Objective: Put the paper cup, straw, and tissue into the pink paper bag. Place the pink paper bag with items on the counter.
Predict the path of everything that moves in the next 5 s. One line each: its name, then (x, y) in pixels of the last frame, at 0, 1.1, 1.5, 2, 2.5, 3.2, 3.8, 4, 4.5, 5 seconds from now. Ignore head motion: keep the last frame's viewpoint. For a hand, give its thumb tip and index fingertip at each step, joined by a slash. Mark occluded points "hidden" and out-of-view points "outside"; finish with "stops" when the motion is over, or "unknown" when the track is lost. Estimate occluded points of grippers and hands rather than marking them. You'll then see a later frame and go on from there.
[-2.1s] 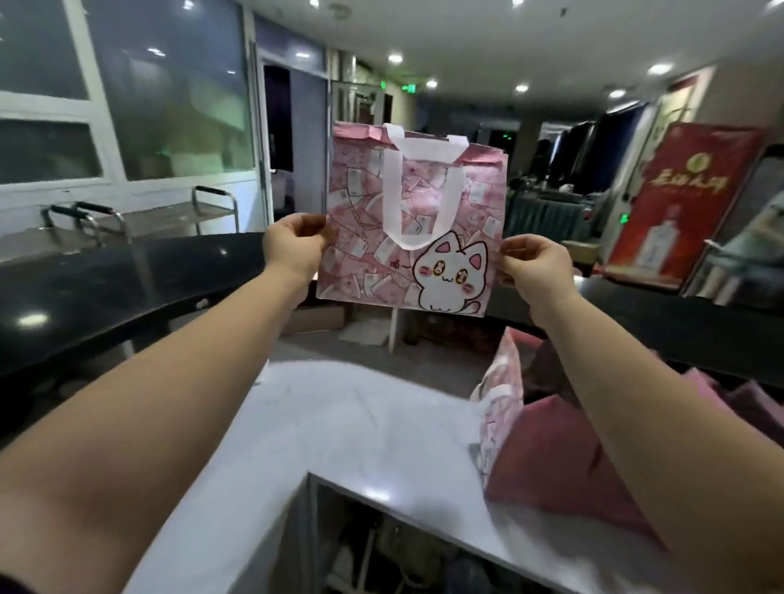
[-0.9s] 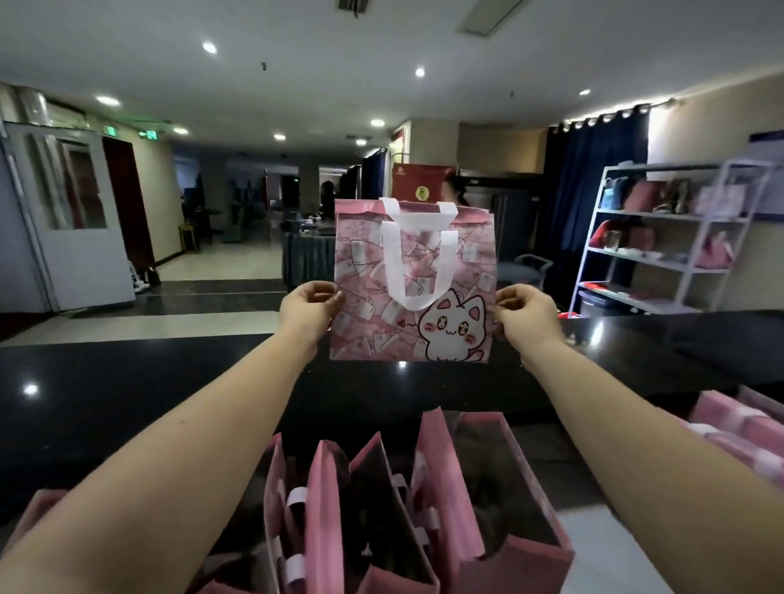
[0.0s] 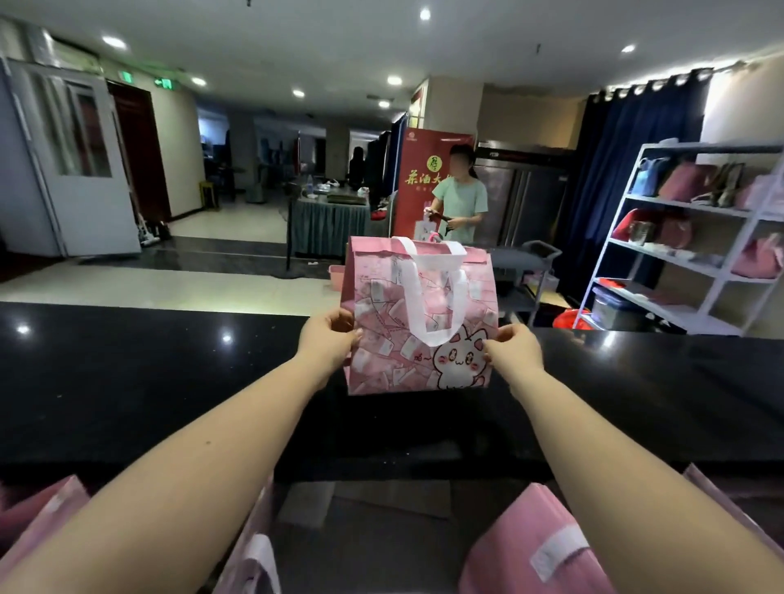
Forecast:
pink cat-print bag: (419, 318) (488, 352) (533, 356) (566, 357) (573, 361) hidden hidden hidden hidden hidden
left hand: (362, 337)/(360, 327) (446, 376)/(451, 375) (476, 410)/(483, 403) (504, 396)/(500, 384) (344, 383)/(332, 347) unknown
right hand: (485, 347)/(489, 339) (512, 386)/(515, 380) (552, 402)/(558, 401) (577, 383)/(588, 377) (393, 365)/(383, 341) unknown

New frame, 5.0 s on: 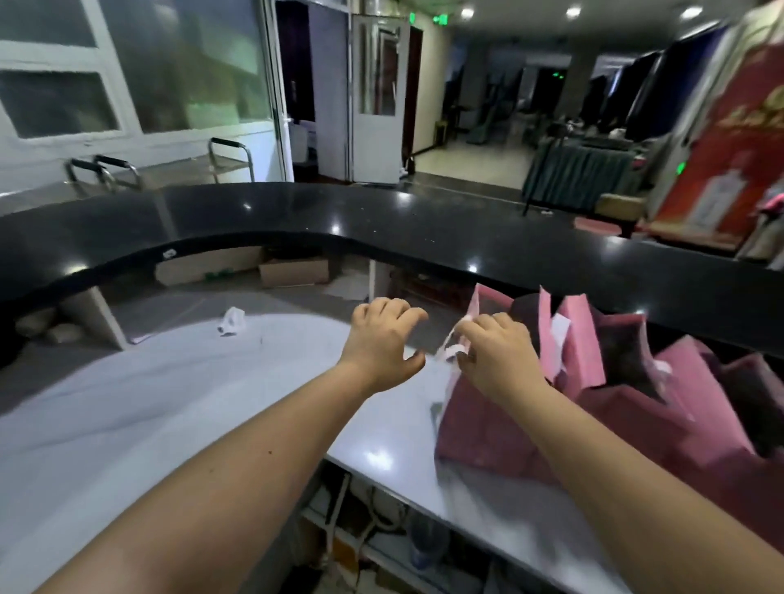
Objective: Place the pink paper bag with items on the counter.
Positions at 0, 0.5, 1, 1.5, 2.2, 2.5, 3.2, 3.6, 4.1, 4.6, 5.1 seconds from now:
pink cat-print bag: (490, 398) (497, 385) (486, 392) (485, 382) (417, 379) (409, 393) (335, 397) (186, 469) (58, 405) (57, 402) (62, 418)
left hand: (427, 351)/(425, 319) (463, 374)/(458, 375) (466, 364)/(463, 358) (445, 298)/(462, 288) (359, 321)/(363, 321) (338, 376)/(336, 370) (262, 435)/(256, 433) (67, 574)/(54, 577) outside outside outside
right hand: (465, 353)/(464, 337) (506, 378)/(495, 368) (508, 383)/(495, 371) (458, 392)/(475, 386) (490, 364)/(486, 350) (470, 384)/(475, 374) (409, 395)/(408, 390) (271, 429)/(269, 426) (120, 373)/(109, 365) (99, 350)/(94, 337) outside

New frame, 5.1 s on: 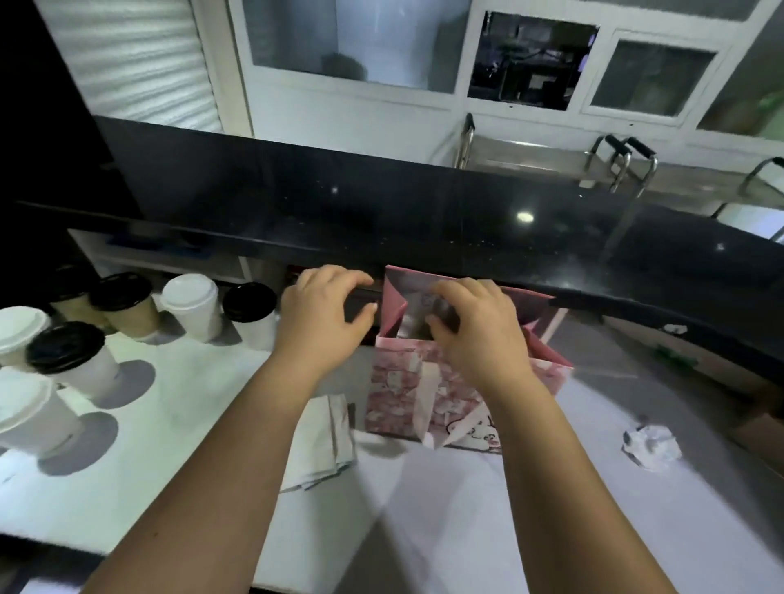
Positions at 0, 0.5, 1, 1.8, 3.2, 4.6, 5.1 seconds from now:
pink cat-print bag: (447, 374) (447, 374) (447, 374) (447, 374) (454, 376) (444, 373) (440, 356)
white paper cup with white lid: (31, 414) (31, 414) (31, 414) (48, 411) (468, 308) (403, 373) (430, 357)
left hand: (370, 303)/(366, 280) (140, 352)/(133, 325) outside outside (416, 354)/(421, 266) (417, 407)/(416, 283) (394, 302)/(399, 260)
right hand: (432, 317)/(429, 287) (210, 330)/(203, 307) outside outside (446, 324)/(458, 259) (391, 384)/(399, 335) (424, 299)/(415, 270)

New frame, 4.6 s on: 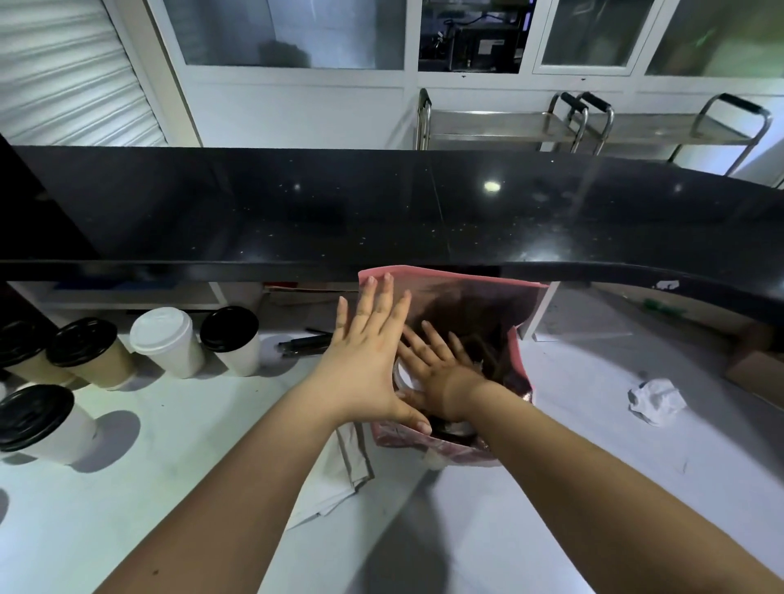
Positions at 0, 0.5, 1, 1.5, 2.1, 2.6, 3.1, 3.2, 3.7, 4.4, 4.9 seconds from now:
pink cat-print bag: (451, 374) (445, 359) (445, 359) (445, 359) (445, 359) (445, 359) (452, 366) (457, 371) (456, 370) (464, 377) (460, 356)
white paper cup with white lid: (405, 375) (430, 355) stops
white paper cup with black lid: (47, 424) (47, 424) (47, 424) (37, 430) (101, 308) (443, 222) (473, 315) (478, 327) (476, 338) hidden hidden
left hand: (430, 416)/(407, 285) (387, 309)/(385, 262) (160, 356)/(153, 326) outside (33, 288)/(31, 248) (378, 285)/(384, 253) (446, 362)/(435, 257) (446, 379)/(437, 262) (460, 401)/(449, 270) (467, 402)/(447, 276) (432, 320)/(420, 269)
right hand: (395, 390)/(394, 337) (420, 302)/(404, 272) (196, 348)/(183, 320) (6, 449)/outside (84, 320)/(47, 252) (421, 248)/(418, 155) (472, 337)/(462, 274) (483, 343)/(466, 286) (486, 338)/(465, 286) (453, 383)/(451, 331) (453, 329)/(440, 298)

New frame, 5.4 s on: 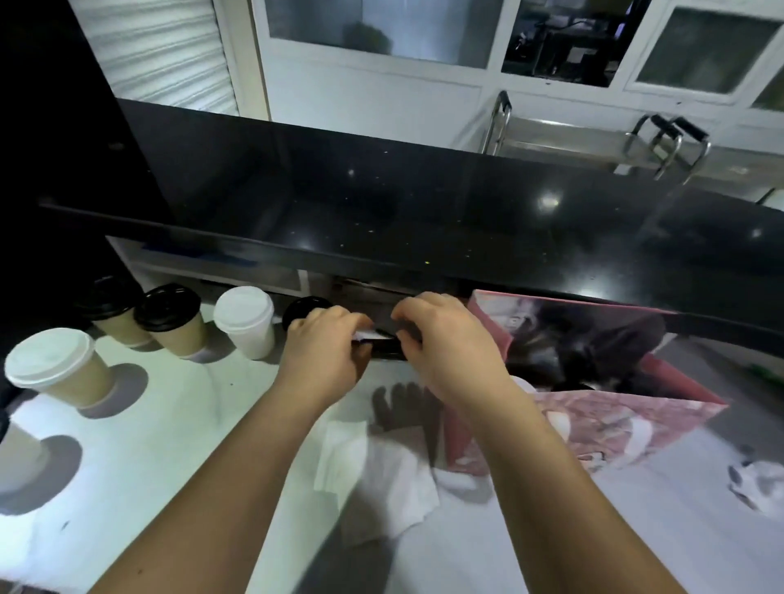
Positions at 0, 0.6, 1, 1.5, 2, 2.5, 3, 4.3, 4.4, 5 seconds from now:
black wrapped straws: hidden (373, 335) (373, 335) (373, 335) (374, 330) (357, 320) (360, 233) hidden hidden hidden
left hand: (369, 339)/(372, 317) (302, 387)/(313, 367) (300, 385)/(312, 366) (298, 385)/(310, 368) (302, 385)/(312, 368) (299, 379)/(311, 359) (368, 303)/(376, 269) (466, 346)/(468, 304) (416, 360)/(421, 323) (320, 470)/(332, 438)
right hand: (404, 328)/(394, 313) (399, 359)/(395, 336) (382, 366)/(384, 355) (395, 341)/(379, 327) (381, 348)/(382, 345) (364, 327)/(362, 324) (408, 233)/(402, 229) (514, 343)/(503, 319) (459, 360)/(448, 338) (376, 475)/(379, 428)

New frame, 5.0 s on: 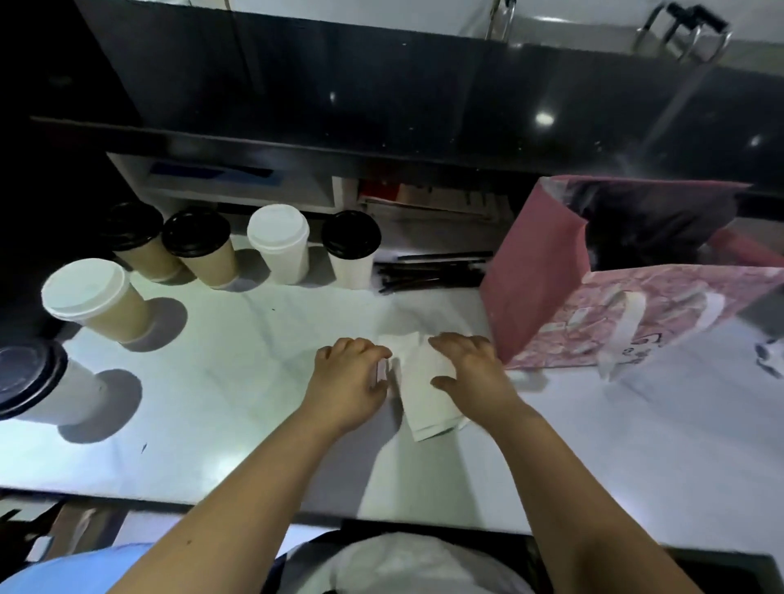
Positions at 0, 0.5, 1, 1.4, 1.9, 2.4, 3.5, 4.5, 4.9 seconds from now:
pink cat-print bag: (619, 279) (619, 279) (619, 279) (619, 279) (606, 282) (616, 283) (591, 303) (582, 314) (585, 316)
white tissue: (431, 386) (434, 366) (439, 290) (668, 160) (639, 214) hidden hidden hidden hidden
left hand: (385, 376)/(390, 347) (376, 371)/(386, 342) (394, 281)/(400, 246) (553, 207)/(560, 162) (621, 221)/(607, 172) (633, 220)/(609, 177) (599, 238)/(582, 229) (558, 244)/(580, 231) (653, 242)/(654, 227)
right hand: (436, 377)/(434, 335) (437, 384)/(436, 370) (469, 291)/(458, 278) (712, 167)/(703, 140) (665, 205)/(644, 193) outside (722, 264)/(715, 258) (719, 274)/(726, 255) (678, 257)/(678, 238)

